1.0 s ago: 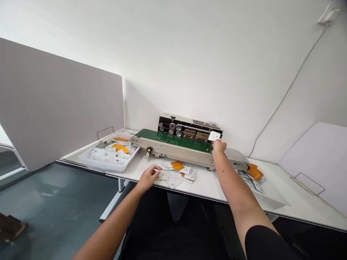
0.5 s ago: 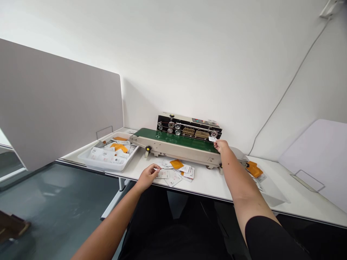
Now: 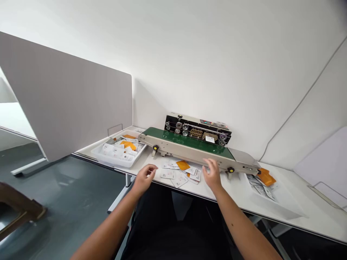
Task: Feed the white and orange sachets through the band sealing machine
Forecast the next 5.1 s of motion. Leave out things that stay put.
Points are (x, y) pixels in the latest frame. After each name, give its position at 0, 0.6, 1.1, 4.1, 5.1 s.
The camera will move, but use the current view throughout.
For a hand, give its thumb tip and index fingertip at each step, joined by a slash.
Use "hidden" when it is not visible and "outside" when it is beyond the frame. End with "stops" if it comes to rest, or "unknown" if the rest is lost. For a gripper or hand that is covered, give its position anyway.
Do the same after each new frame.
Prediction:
left hand: (155, 169)/(156, 169) (144, 131)/(137, 136) (140, 130)/(132, 136) (166, 213)/(166, 213) (177, 185)/(184, 178)
right hand: (206, 166)/(205, 159) (201, 175)/(199, 170) (201, 174)/(199, 170) (194, 181)/(194, 168) (193, 183)/(193, 169)

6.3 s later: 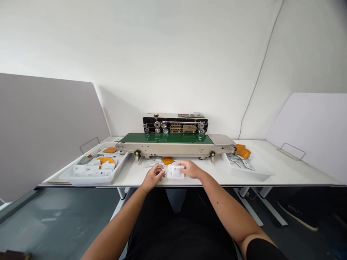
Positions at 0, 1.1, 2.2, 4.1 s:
white sachet: (175, 172) (190, 131) (167, 136) hidden
left hand: (165, 171)/(163, 170) (162, 169)/(162, 170) (155, 180)/(157, 178) (158, 175)/(157, 176)
right hand: (179, 170)/(176, 167) (190, 132)/(191, 131) (167, 183)/(164, 171) unknown

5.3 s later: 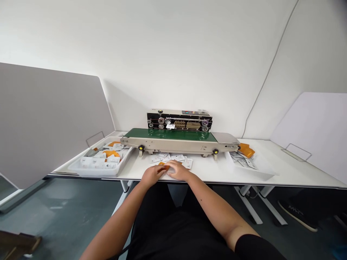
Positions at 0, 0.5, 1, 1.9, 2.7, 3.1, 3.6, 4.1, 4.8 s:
orange sachet: (162, 165) (166, 167) (166, 175) (171, 158) (203, 129) (194, 129) (175, 128) stops
left hand: (165, 171)/(167, 168) (160, 169)/(160, 171) (163, 172)/(161, 169) (163, 172)/(161, 166) (162, 172)/(161, 167) (162, 173)/(161, 167) (161, 169)/(160, 162) (163, 169)/(161, 160) (158, 160)/(159, 159)
right hand: (168, 174)/(163, 166) (169, 167)/(167, 164) (168, 170)/(165, 169) (178, 154)/(177, 152) (206, 129)/(207, 128) (199, 127)/(202, 127) (170, 165)/(167, 157) (166, 172)/(165, 164) (168, 170)/(165, 160)

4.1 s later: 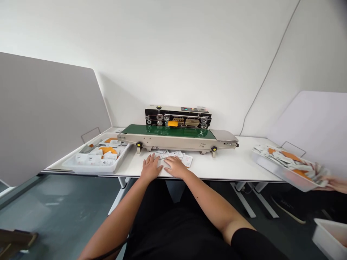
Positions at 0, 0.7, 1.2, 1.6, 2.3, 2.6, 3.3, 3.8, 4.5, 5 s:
white sachet: hidden (164, 157) (168, 164) (168, 166) (217, 119) (209, 124) (183, 126) stops
white sachet: hidden hidden hidden hidden (165, 158) (165, 158) (162, 161) (166, 163) (165, 168) (165, 169)
left hand: (161, 166)/(159, 157) (156, 157)/(158, 156) (160, 162)/(156, 162) (160, 163)/(155, 163) (158, 161)/(157, 160) (158, 160)/(157, 160) (160, 164)/(159, 163) stops
right hand: (164, 169)/(163, 161) (166, 167)/(163, 157) (167, 165)/(163, 159) (167, 166)/(165, 163) (217, 125)/(216, 122) (210, 126)/(211, 126) (162, 168)/(163, 157) (168, 159)/(167, 160) (164, 166)/(162, 165) (168, 166)/(165, 165)

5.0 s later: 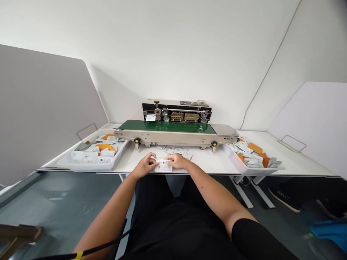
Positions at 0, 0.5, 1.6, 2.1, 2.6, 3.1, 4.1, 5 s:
white sachet: (164, 165) (214, 120) (183, 119) (183, 119) (183, 119) (183, 119) hidden hidden
white sachet: (187, 155) (187, 155) (185, 155) (186, 154) (188, 152) (180, 154) (158, 170) (160, 167)
left hand: (158, 162)/(155, 158) (157, 160)/(155, 156) (158, 162)/(158, 159) (159, 162)/(159, 161) (159, 162)/(159, 161) (159, 163)/(159, 161) (159, 165)/(160, 164) (159, 164)/(156, 160)
right hand: (167, 162)/(164, 161) (212, 120)/(212, 121) (187, 156)/(183, 151) (190, 155)/(186, 153) (193, 153)/(190, 152) (193, 154)/(192, 151) (161, 166)/(163, 159) (168, 168)/(166, 167)

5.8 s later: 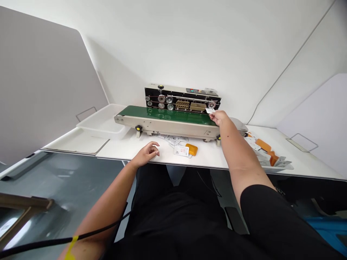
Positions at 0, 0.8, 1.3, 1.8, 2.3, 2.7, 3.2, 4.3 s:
white sachet: (210, 110) (131, 106) (131, 106) (131, 106) (131, 106) (131, 106) (131, 106) hidden
white sachet: (183, 151) (180, 148) (164, 160) (163, 161) (221, 109) (211, 112) (195, 110) (195, 110)
orange sachet: (192, 149) (192, 149) (192, 149) (192, 149) (192, 149) (192, 149) (192, 149) (168, 153)
left hand: (159, 152)/(159, 147) (160, 153)/(160, 150) (161, 155)/(159, 153) (160, 154)/(157, 155) (157, 151)/(156, 153) (158, 151)/(156, 154) (157, 150)/(156, 153) (162, 157)/(163, 150)
right hand: (212, 108)/(216, 108) (179, 152)/(180, 141) (165, 156)/(165, 148) (164, 158)/(163, 155) (223, 114)/(225, 110) (212, 115)/(213, 112) (196, 123)/(195, 121) (164, 160)/(162, 147)

